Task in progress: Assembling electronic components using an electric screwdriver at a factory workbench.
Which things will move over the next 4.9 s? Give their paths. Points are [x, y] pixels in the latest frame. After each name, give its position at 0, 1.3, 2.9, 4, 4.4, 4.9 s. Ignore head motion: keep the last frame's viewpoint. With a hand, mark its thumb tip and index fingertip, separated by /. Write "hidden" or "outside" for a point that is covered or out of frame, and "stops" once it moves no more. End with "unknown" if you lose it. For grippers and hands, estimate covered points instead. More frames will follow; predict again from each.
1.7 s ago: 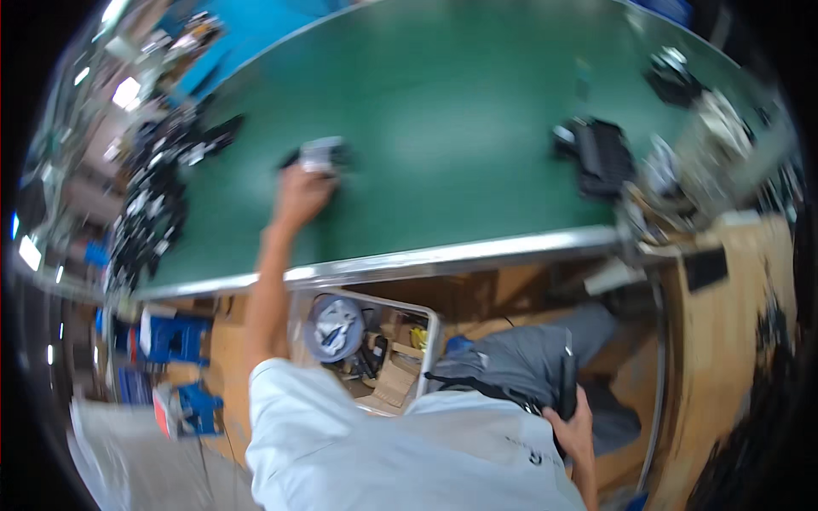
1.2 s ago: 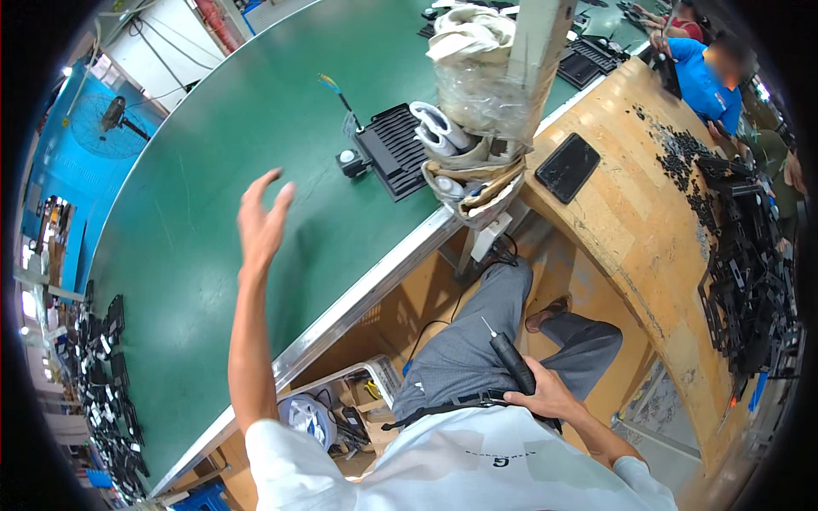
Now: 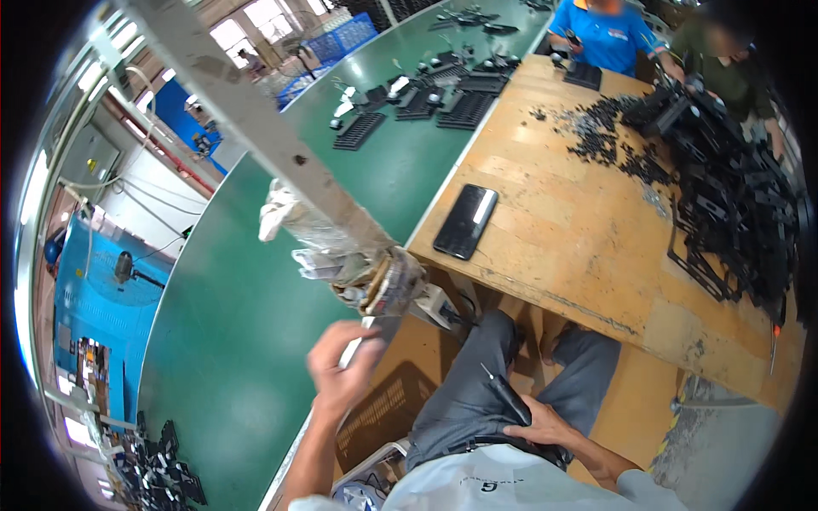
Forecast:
black electric screwdriver: [510, 397] hidden [564, 402] [572, 408] stops
black finned floodlight with sensor: [467, 109] [452, 120] [632, 273] stops
black U-shaped metal bracket: hidden hidden [704, 279] [689, 263] [663, 266] [633, 292]
left hand: [368, 343]/[366, 334] [435, 117]/[420, 122] [686, 280]/[694, 271] [685, 253]/[686, 241] [666, 229]/[677, 237] [640, 256]/[649, 267]
right hand: [504, 432]/[514, 400] [519, 405]/[520, 402] [548, 420]/[554, 411] [559, 414]/[566, 405] stops

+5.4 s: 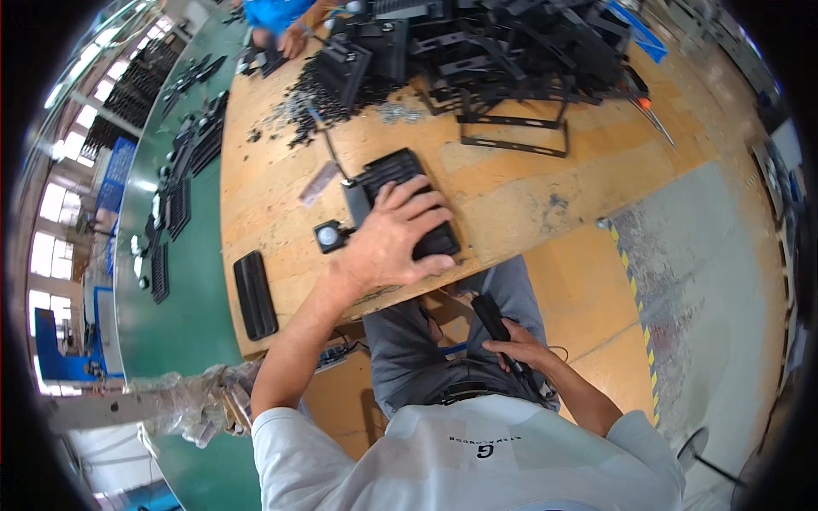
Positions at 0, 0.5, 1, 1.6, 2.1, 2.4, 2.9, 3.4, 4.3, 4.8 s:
black electric screwdriver: [495, 326] [495, 328] [500, 330] [470, 328] [466, 334] [473, 337] [470, 346] [495, 329] [509, 326] [490, 345]
small black screw: hidden hidden hidden [382, 264] [395, 266] [399, 277] [415, 289] [458, 257] [472, 250] [440, 278]
left hand: [447, 262]/[445, 215] [298, 158]/[296, 150] [301, 141]/[300, 139] [373, 267]/[378, 254] [380, 272]/[389, 260] [391, 278]/[397, 270] [409, 283]/[417, 283] [401, 187]/[402, 176] [375, 112]/[371, 112] [383, 236]/[385, 232]
right hand: [484, 345]/[488, 329] [485, 347]/[491, 330] [494, 357]/[508, 329] [466, 388]/[465, 338] [463, 395]/[460, 330] [476, 395]/[466, 338] [466, 395]/[467, 328] [482, 383]/[489, 320] [497, 374]/[502, 319] [485, 394]/[482, 348]

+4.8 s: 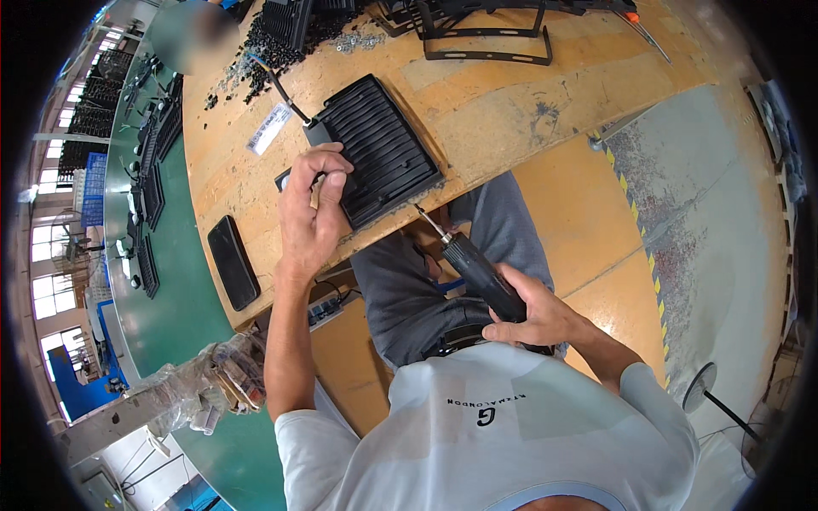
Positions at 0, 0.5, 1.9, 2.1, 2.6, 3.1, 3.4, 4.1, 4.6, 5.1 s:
black electric screwdriver: [484, 277] [493, 270] [480, 258] stops
black finned floodlight with sensor: [373, 151] [389, 142] stops
black U-shaped metal bracket: [409, 124] [422, 110] [427, 106] [425, 108] [425, 110] [425, 109] [423, 110] stops
small black screw: [418, 208] [434, 195] [417, 186] [416, 186] [419, 188] [414, 187] [413, 191] [416, 192] stops
left hand: [344, 170]/[345, 166] [395, 177]/[398, 172] [401, 180]/[404, 172] [400, 182]/[404, 173] [413, 194]/[412, 190] [413, 196]/[410, 188] [411, 200]/[407, 196] [403, 202]/[397, 190] [399, 203]/[407, 181] [400, 204]/[409, 182]
right hand: [485, 334]/[476, 282] [488, 326]/[484, 273] [478, 313]/[470, 258] [477, 313]/[469, 257] [474, 318]/[469, 268] [481, 315]/[467, 259] [479, 316]/[469, 263] [475, 317]/[468, 274] [478, 319]/[470, 280] [476, 319]/[474, 279]

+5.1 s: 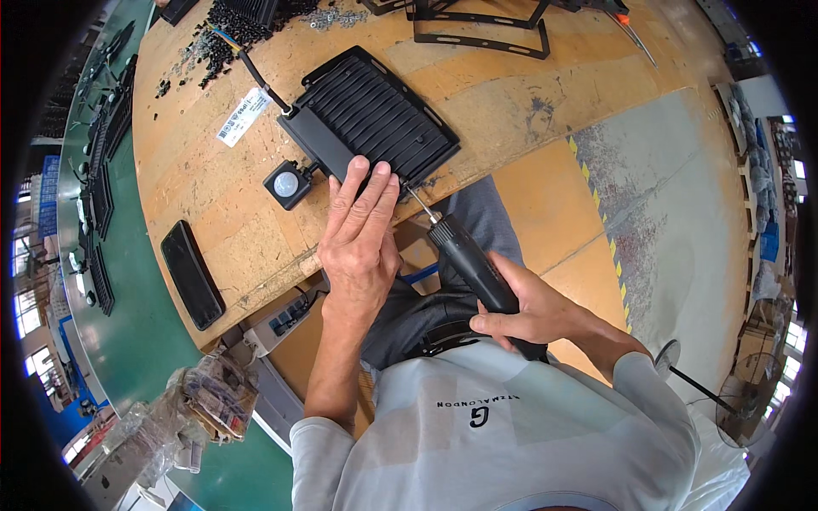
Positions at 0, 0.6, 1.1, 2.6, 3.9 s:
black electric screwdriver: [474, 266] [495, 294] [514, 279] [453, 292] [447, 292]
black finned floodlight with sensor: [369, 125] [358, 119] [325, 124] [336, 145] [336, 145]
black U-shaped metal bracket: [410, 93] [403, 90] [370, 123] [325, 196] [325, 196]
left hand: [384, 202]/[395, 178] [355, 192]/[368, 170] [348, 169]/[294, 116] [200, 86]/[204, 78] [348, 235]/[354, 218]
right hand: [473, 326]/[464, 281] [509, 345]/[492, 273] [524, 333]/[484, 279] [466, 351]/[451, 298] [459, 356]/[436, 288]

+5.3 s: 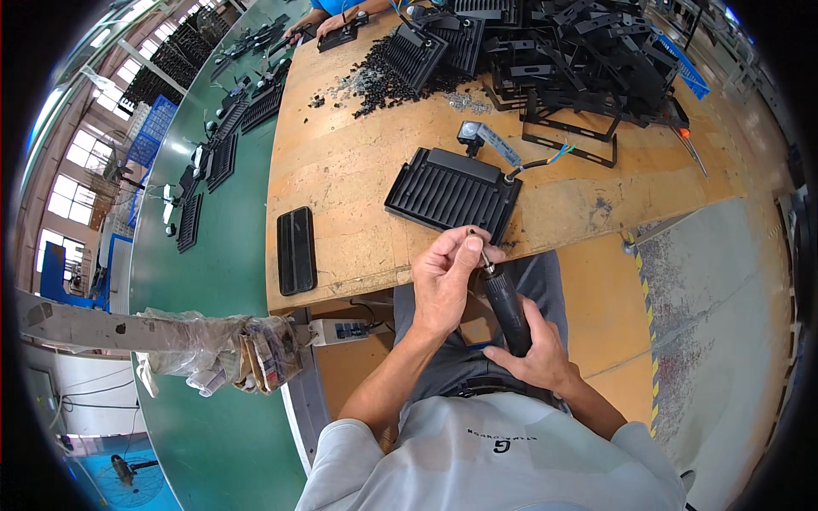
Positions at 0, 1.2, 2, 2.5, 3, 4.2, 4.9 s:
black electric screwdriver: [507, 310] [522, 313] [550, 319] [529, 334] [522, 328] stops
black finned floodlight with sensor: [454, 195] [454, 195] [456, 216] [450, 228] stops
black U-shaped metal bracket: [431, 226] [431, 226] [424, 241] [414, 251] [413, 252] [405, 242] [411, 238]
small black screw: [473, 234] [498, 246] [512, 248] [480, 268] [477, 267] [480, 260] [483, 256]
left hand: [474, 241]/[484, 238] [324, 128]/[322, 130] [463, 191]/[464, 188] [461, 206]/[463, 205] [459, 209]/[461, 208] [466, 253]/[471, 248] [474, 230]/[491, 206]
right hand: [487, 352]/[507, 293] [505, 359]/[519, 312] [539, 364]/[542, 325] [523, 381]/[524, 334] [517, 374]/[513, 331] [503, 377]/[504, 335] [506, 371]/[504, 333]

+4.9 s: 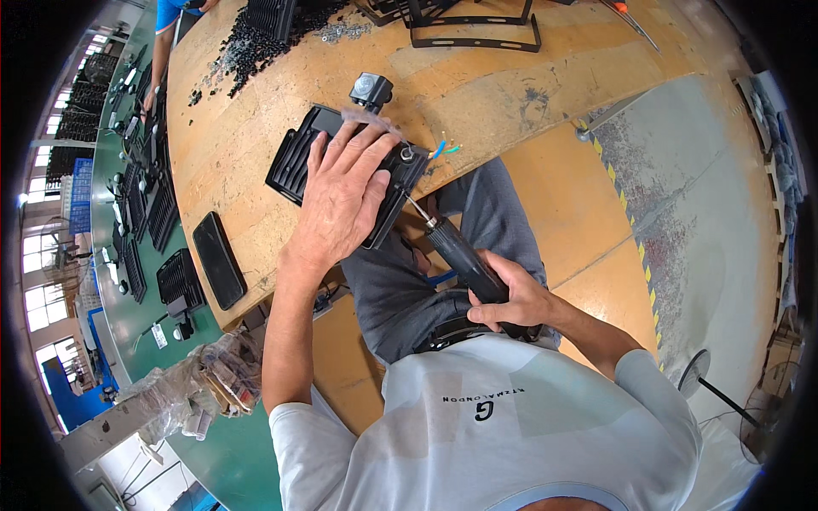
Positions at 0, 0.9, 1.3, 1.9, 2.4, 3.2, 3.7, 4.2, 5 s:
black electric screwdriver: [469, 262] [495, 257] [491, 248] [497, 232] [499, 282] [446, 305] [420, 336] [424, 323] [449, 291]
black finned floodlight with sensor: [349, 175] [342, 175] [337, 172] [330, 184] [338, 172] outside [316, 503] outside outside
black U-shaped metal bracket: [307, 208] [312, 211] [313, 213] [308, 213] [310, 213] [321, 473] hidden hidden hidden
left hand: [379, 170]/[391, 136] [383, 175]/[409, 144] [379, 177]/[407, 147] [415, 192]/[403, 155] [383, 147]/[386, 137] [258, 479]/[252, 473] [311, 497]/[301, 493] [275, 496]/[261, 500] [186, 274]/[182, 268]
right hand: [470, 318]/[457, 271] [501, 311]/[488, 273] [499, 303]/[490, 257] [527, 280]/[519, 221] [498, 328]/[503, 279] [478, 328]/[450, 303] [442, 364]/[423, 326] [449, 353]/[429, 316] [465, 323]/[454, 291]

